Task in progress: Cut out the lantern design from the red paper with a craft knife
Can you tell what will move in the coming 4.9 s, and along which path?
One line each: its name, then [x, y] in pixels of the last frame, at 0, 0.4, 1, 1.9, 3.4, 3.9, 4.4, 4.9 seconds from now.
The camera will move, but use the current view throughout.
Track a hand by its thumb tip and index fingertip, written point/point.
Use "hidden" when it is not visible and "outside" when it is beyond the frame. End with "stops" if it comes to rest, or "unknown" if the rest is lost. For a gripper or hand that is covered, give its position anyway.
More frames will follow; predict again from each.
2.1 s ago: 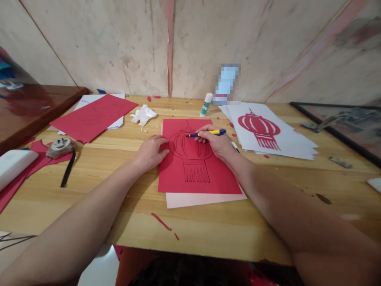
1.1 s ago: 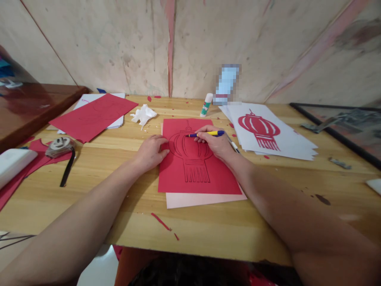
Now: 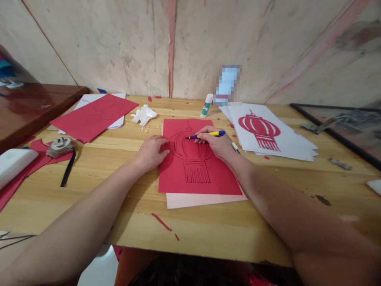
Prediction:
yellow and blue craft knife: [207, 135] [210, 131] [213, 128] [241, 97] [203, 126] stops
right hand: [197, 134]/[198, 136] [203, 129]/[201, 129] [203, 127]/[204, 129] [224, 94]/[225, 102] [189, 128]/[192, 133] stops

